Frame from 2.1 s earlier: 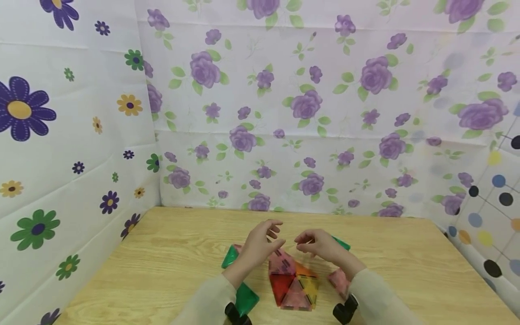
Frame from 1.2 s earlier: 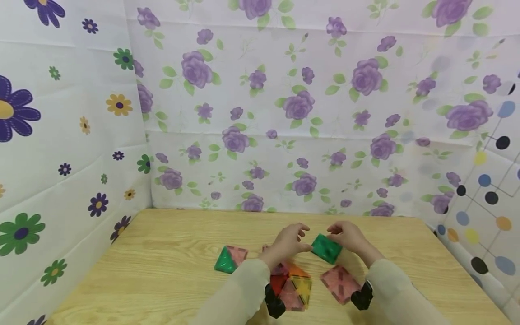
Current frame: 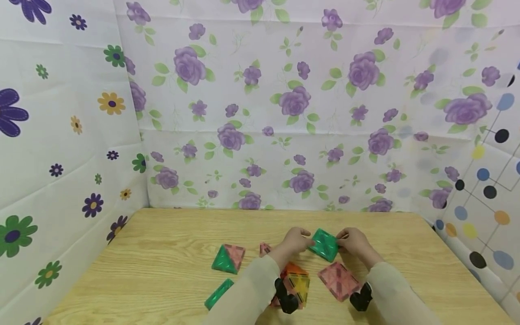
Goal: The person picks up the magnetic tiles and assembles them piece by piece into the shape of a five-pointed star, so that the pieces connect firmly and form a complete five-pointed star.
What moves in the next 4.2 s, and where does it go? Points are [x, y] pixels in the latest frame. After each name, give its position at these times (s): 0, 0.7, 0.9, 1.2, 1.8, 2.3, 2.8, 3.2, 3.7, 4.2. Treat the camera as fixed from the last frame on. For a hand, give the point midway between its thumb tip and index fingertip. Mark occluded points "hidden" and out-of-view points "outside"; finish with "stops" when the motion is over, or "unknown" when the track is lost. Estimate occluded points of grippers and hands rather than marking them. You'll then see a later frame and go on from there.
green magnetic triangle tile pair: [323, 245] [321, 236] [318, 234] [316, 234] [309, 242] [306, 251] [301, 254] stops
left hand: [309, 236] [303, 228] [302, 227] [300, 225] [296, 233] [296, 240] [293, 244] [292, 245] [293, 239] [302, 234]
right hand: [332, 239] [329, 230] [327, 227] [326, 227] [318, 238] [312, 252] [307, 256] [306, 260] [308, 255] [311, 248]

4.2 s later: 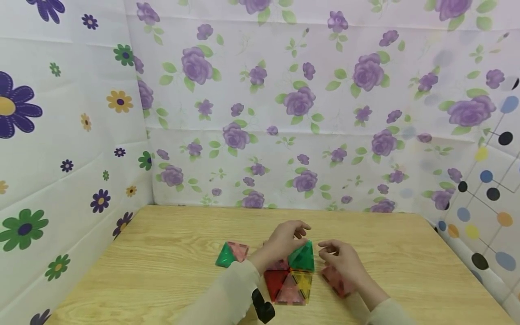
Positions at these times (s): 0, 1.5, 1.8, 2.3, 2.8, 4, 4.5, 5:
pink magnetic triangle tile pair: [336, 283] [342, 277] [342, 277] [343, 278] [345, 277] [335, 270] [334, 278] [328, 283]
left hand: [305, 232] [335, 272] [336, 276] [335, 281] [337, 273] [318, 274] [317, 285] [312, 291]
right hand: [314, 247] [343, 261] [347, 268] [348, 278] [350, 270] [339, 252] [327, 256] [321, 261]

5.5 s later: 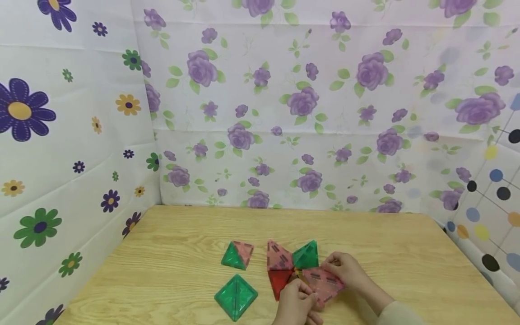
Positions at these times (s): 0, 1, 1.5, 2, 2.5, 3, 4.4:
pink magnetic triangle tile pair: [323, 283] [315, 287] [315, 290] [301, 284] stops
left hand: [312, 292] [309, 292] [307, 288] [298, 280] [279, 277] [255, 278] [238, 293]
right hand: [318, 263] [315, 266] [317, 265] [318, 253] [305, 249] [275, 259] [246, 290]

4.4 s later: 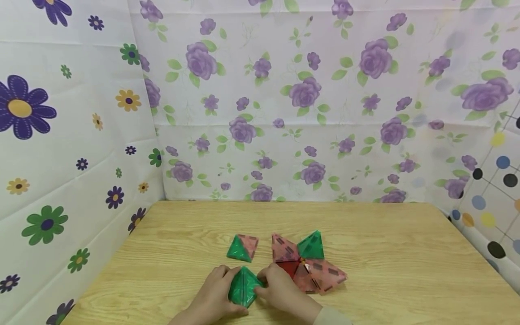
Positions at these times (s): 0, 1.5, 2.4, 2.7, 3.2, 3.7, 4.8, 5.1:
green magnetic triangle tile pair: [245, 287] [258, 262] [281, 272] [285, 276] [292, 282] [294, 287] [296, 286] [290, 286]
left hand: [244, 286] [243, 252] [268, 262] [272, 269] [283, 279] [288, 287] [293, 291] [294, 291]
right hand: [252, 283] [272, 253] [300, 261] [303, 265] [310, 273] [312, 279] [310, 283] [309, 285]

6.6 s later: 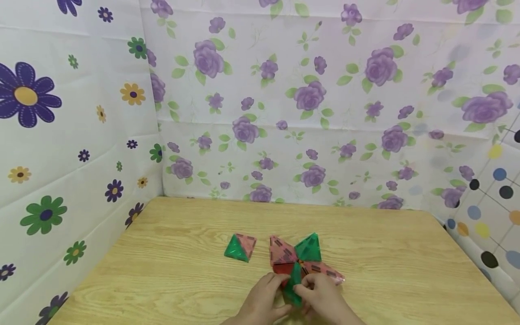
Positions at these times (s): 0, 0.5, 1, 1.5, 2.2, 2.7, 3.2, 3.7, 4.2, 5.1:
green magnetic triangle tile pair: [294, 284] [295, 285] [296, 286] [296, 286] [297, 285] [295, 290] [299, 295] [298, 296] [297, 295] [309, 298]
left hand: [289, 290] [289, 289] [289, 289] [288, 287] [290, 276] [290, 279] [292, 281] stops
right hand: [292, 289] [295, 290] [296, 292] [297, 291] [293, 291] [292, 286] [294, 277] [293, 278] [293, 278] [302, 277]

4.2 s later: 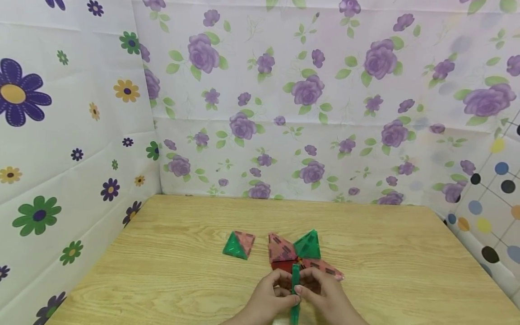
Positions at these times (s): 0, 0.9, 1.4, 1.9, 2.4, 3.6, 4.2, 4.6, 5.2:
green magnetic triangle tile pair: [296, 293] [308, 296] [302, 295] [301, 293] [303, 291] [301, 285] stops
right hand: [291, 276] [301, 275] [300, 274] [300, 276] [308, 276] [309, 282] [308, 280] [307, 280] [308, 284]

